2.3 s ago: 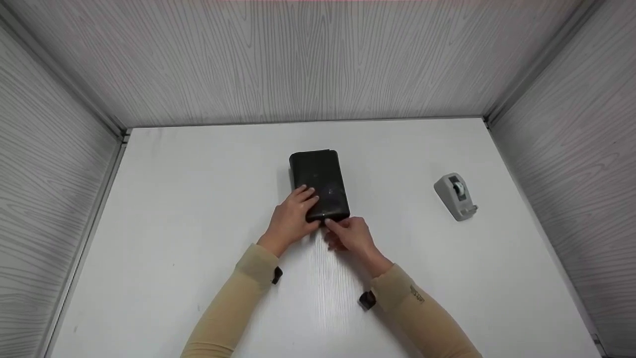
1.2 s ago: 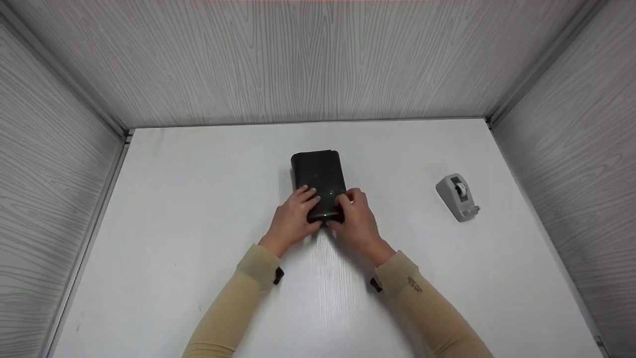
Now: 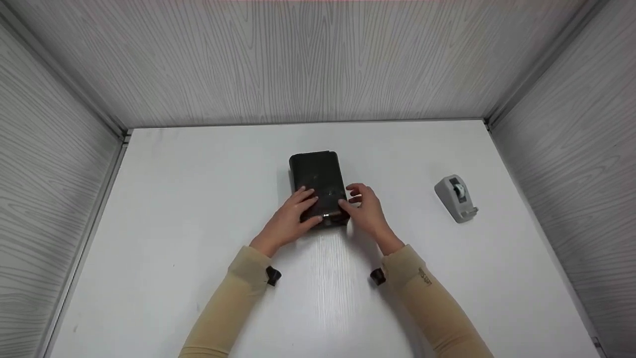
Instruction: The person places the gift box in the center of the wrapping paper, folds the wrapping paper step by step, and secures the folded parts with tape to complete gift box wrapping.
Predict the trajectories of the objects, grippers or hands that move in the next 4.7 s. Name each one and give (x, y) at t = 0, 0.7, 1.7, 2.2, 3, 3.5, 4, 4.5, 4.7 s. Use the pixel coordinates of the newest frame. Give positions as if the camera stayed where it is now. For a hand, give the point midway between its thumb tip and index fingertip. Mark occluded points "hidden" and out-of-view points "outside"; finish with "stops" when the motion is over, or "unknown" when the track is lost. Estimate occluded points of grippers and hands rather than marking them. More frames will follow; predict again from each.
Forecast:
gift box wrapped in black paper: (319, 188) (321, 187) (330, 194) stops
left hand: (314, 203) (299, 184) (304, 191) (304, 190) (302, 183) stops

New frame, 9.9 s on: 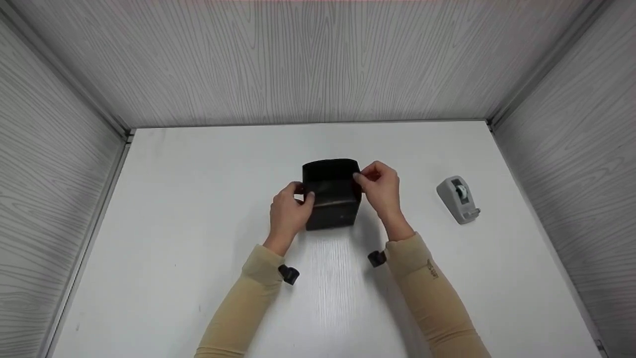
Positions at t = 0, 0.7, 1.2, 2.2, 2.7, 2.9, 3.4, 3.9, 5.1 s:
right hand: (353, 171) (353, 162) (352, 164) (353, 187) (351, 188) (349, 188) (341, 192) (328, 190) (347, 185)

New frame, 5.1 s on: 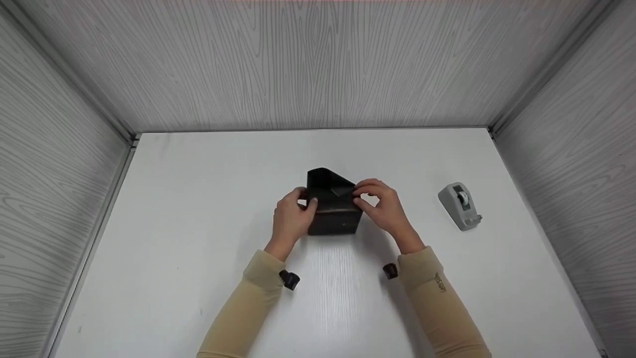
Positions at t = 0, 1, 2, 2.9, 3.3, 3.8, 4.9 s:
right hand: (349, 191) (345, 182) (341, 177) (333, 172) (329, 167) (337, 161) (339, 203)

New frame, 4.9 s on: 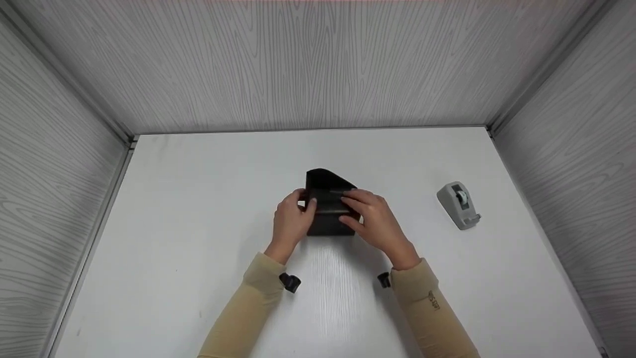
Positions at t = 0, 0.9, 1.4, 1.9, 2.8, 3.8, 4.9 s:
left hand: (308, 190) (308, 191) (308, 189) (302, 198) (301, 184) (306, 192) (329, 196)

